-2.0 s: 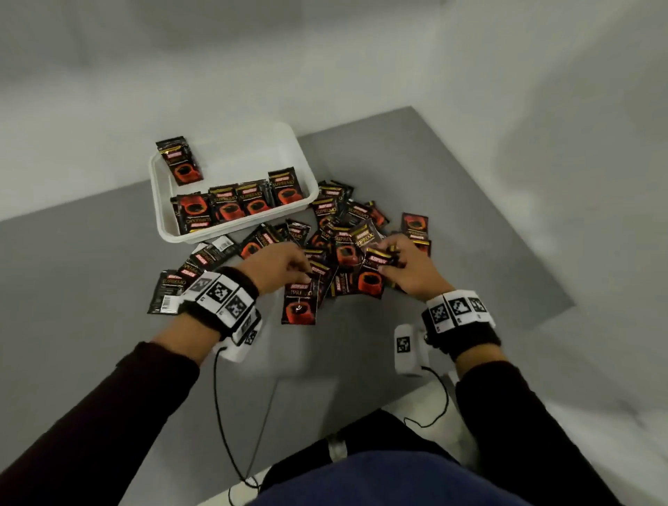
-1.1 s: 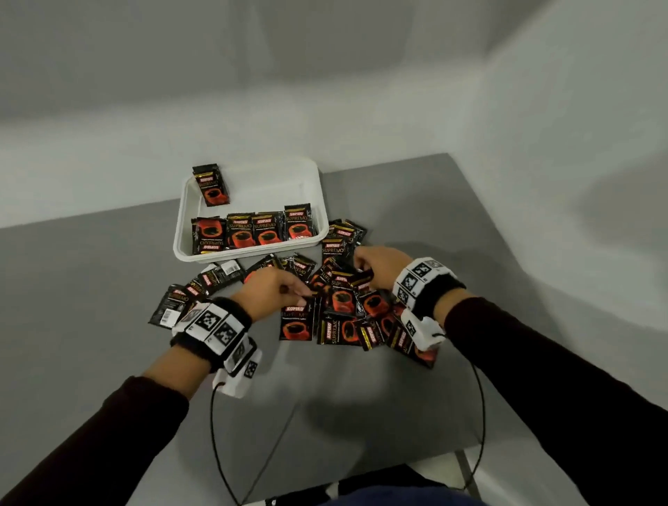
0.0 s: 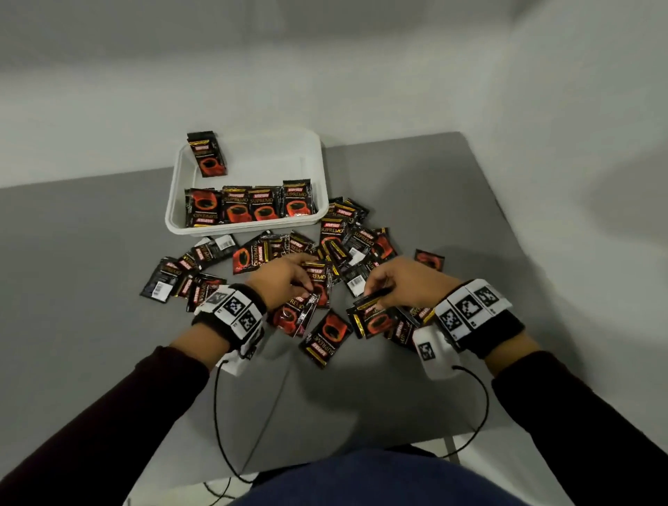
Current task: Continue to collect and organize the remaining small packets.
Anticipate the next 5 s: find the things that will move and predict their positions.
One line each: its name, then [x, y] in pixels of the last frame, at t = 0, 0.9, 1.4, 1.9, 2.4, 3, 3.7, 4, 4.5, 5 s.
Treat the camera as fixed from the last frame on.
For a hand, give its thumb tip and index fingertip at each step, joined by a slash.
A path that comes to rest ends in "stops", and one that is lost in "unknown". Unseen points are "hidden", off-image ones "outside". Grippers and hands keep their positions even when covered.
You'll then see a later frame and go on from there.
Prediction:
stack of black and red coffee packets: [295, 310] [280, 305] [211, 355] [191, 366] [194, 338] [203, 337] [210, 341] [212, 316] [254, 173] [265, 193]
left hand: [307, 294]/[310, 291] [285, 279]/[291, 272] [198, 335]/[201, 315] [188, 347]/[194, 337] [179, 338]/[189, 332] [193, 365]/[173, 315] [202, 363]/[196, 322] [205, 334]/[206, 309] [247, 183]/[249, 191] [263, 201]/[253, 219]
right hand: [376, 307]/[364, 298] [359, 327]/[346, 331] [315, 349]/[312, 361] [228, 322]/[226, 300] [200, 352]/[200, 310] [199, 352]/[200, 326] [215, 358]/[210, 320] [207, 333]/[221, 297] [260, 189]/[259, 188] [267, 205]/[280, 206]

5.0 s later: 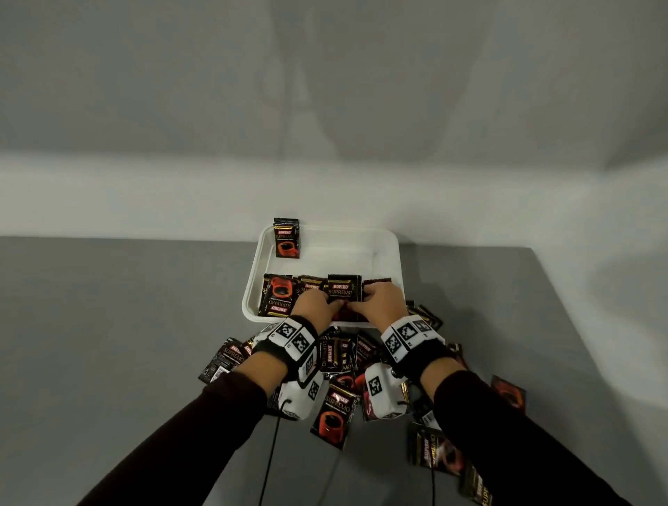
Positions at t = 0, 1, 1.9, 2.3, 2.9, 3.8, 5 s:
thick stack of black and red coffee packets: hidden [331, 419] [358, 482] [412, 481] [500, 451] [365, 426] [401, 441]
black and red coffee packet: hidden [276, 390] [309, 405] [255, 392] stops
left hand: [342, 299]/[330, 317] [269, 411]/[279, 378] [286, 427]/[305, 422] [402, 441]/[411, 412] [383, 388]/[378, 356] [356, 435]/[360, 401] [383, 420]/[390, 411]
right hand: [346, 304]/[357, 305] [330, 413]/[338, 379] [365, 478]/[358, 464] [408, 461]/[417, 457] [503, 433]/[495, 410] [363, 434]/[363, 405] [420, 428]/[422, 417]

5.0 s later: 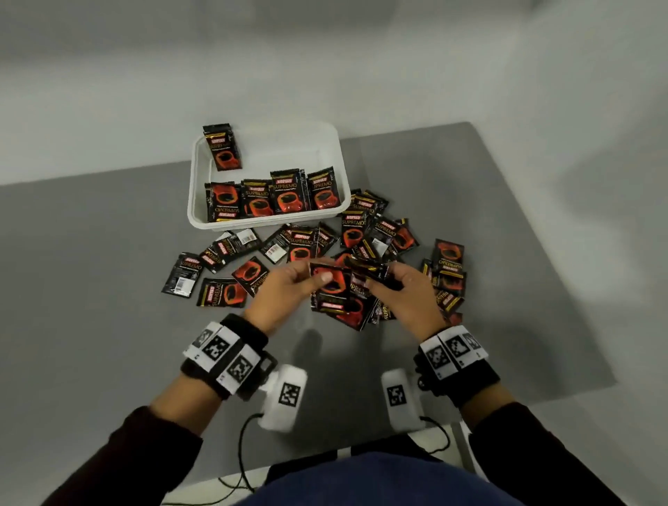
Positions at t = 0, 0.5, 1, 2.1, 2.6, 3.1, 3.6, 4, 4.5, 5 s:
thick stack of black and red coffee packets: [349, 292] [331, 298] [333, 295] [324, 281] [289, 283] [255, 304] [251, 310] stops
black and red coffee packet: hidden hidden hidden hidden hidden [332, 265] [332, 265] [332, 265] [345, 262] [317, 277]
left hand: [329, 276]/[336, 269] [310, 277]/[309, 272] [289, 277]/[289, 269] [308, 272]/[332, 269] [262, 264]/[303, 262] [231, 291]/[263, 281] [233, 298]/[264, 291] [224, 303]/[253, 284] [239, 312]/[263, 285] [234, 310]/[257, 288]
right hand: [366, 281]/[366, 271] [350, 271]/[352, 278] [351, 274]/[355, 280] [322, 283]/[323, 259] [269, 323]/[284, 252] [255, 354]/[245, 271] [244, 366]/[223, 269] [246, 369]/[232, 268] [341, 277]/[362, 250] [328, 268]/[329, 235]

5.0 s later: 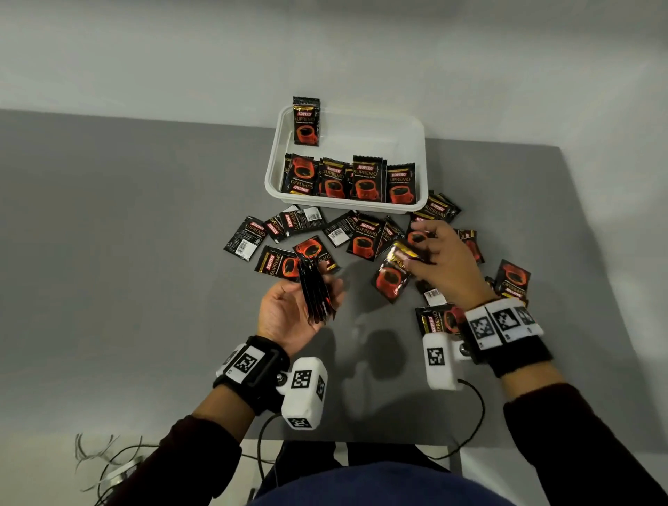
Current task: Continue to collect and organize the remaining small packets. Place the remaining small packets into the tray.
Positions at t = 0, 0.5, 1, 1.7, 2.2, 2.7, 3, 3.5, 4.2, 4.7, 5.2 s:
thick stack of black and red coffee packets: [316, 291] [326, 297] [314, 290] [305, 288] [310, 295] [271, 297] [262, 297] [284, 285] [328, 293] [327, 300] [358, 119]
black coffee packet with barcode: hidden hidden [406, 271] [391, 289] hidden hidden hidden hidden hidden hidden hidden
black and red coffee packet: [365, 237] [365, 237] [365, 237] [365, 237] [364, 236] [363, 236] [356, 253] [329, 286] hidden hidden hidden
left hand: [305, 283]/[327, 267] [314, 289]/[338, 275] [300, 284]/[325, 268] [288, 285]/[317, 268] [302, 287]/[329, 275] [252, 291]/[285, 270] [240, 296]/[272, 273] [268, 280]/[291, 269] [319, 314]/[314, 278] [320, 324]/[317, 282] [337, 143]/[348, 107]
right hand: [400, 264]/[409, 231] [369, 249]/[369, 246] [434, 253]/[433, 254] [402, 271]/[396, 267] [329, 282]/[318, 268] [358, 248]/[374, 223] [341, 260]/[354, 250] [338, 267]/[332, 256] [328, 311]/[335, 281] [332, 316]/[334, 281] [353, 145]/[369, 105]

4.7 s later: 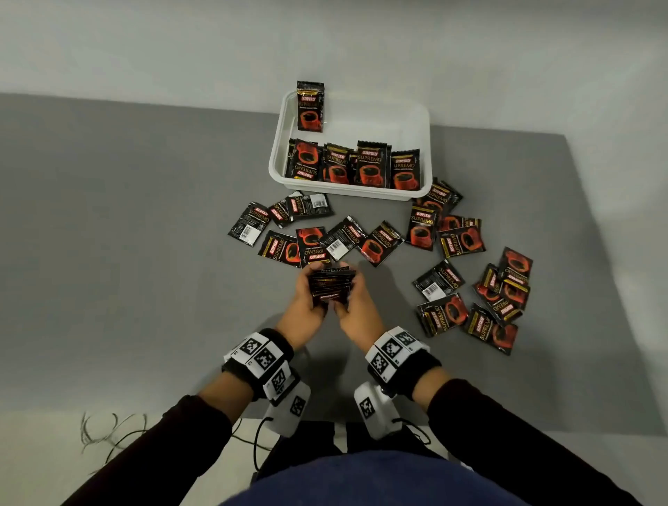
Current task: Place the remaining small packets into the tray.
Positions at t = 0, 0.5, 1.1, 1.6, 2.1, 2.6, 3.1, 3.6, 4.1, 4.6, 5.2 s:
thick stack of black and red coffee packets: [331, 285] [363, 101] [361, 99] [357, 110] [356, 116] stops
stack of black and red coffee packets: hidden hidden hidden hidden hidden hidden [309, 252] [314, 237] [412, 243] [428, 254] [488, 251]
black and red coffee packet: [281, 248] [281, 248] [281, 248] [281, 248] [281, 248] [281, 248] [278, 248] [285, 252] [323, 248] [328, 256] [386, 249]
left hand: [324, 309]/[321, 267] [342, 125]/[354, 89] [351, 108]/[354, 102] [342, 116]/[342, 126] [341, 117]/[336, 122] [284, 155]/[298, 143] [276, 255]/[269, 232] [276, 243]/[271, 241] [313, 237]/[311, 242] [321, 246]/[329, 229] [374, 237]/[364, 234]
right hand: [335, 301]/[338, 267] [359, 128]/[375, 87] [371, 106]/[368, 111] [358, 115]/[359, 100] [383, 116]/[375, 107] [347, 143]/[343, 135] [305, 256]/[312, 228] [317, 231]/[327, 224] [412, 253]/[432, 238] [428, 254]/[437, 245] [487, 255]/[494, 231]

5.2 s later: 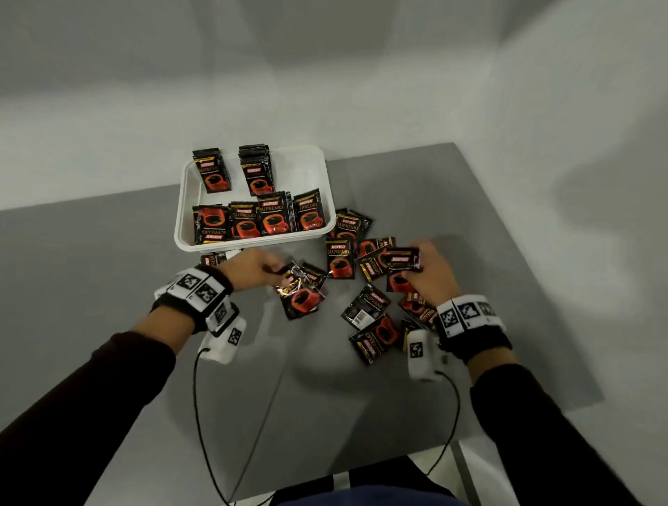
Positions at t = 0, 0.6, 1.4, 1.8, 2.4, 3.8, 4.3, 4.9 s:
stack of black and red coffee packets: [401, 267] [378, 270] [448, 295] [433, 310] [276, 318] [258, 322] [276, 309] [264, 314]
black and red coffee packet: [299, 293] [302, 297] [351, 327] [354, 331] hidden hidden hidden hidden
left hand: [289, 282]/[280, 281] [299, 276]/[305, 271] [361, 307]/[369, 302] [359, 315]/[369, 309] [260, 322]/[266, 311] [244, 343]/[246, 312] [163, 312]/[161, 306] [244, 314]/[254, 296]
right hand: [401, 271]/[401, 247] [377, 267]/[376, 262] [450, 298]/[453, 282] [433, 314]/[432, 303] [274, 332]/[270, 300] [256, 333]/[258, 309] [266, 319]/[279, 295] [252, 309]/[267, 294]

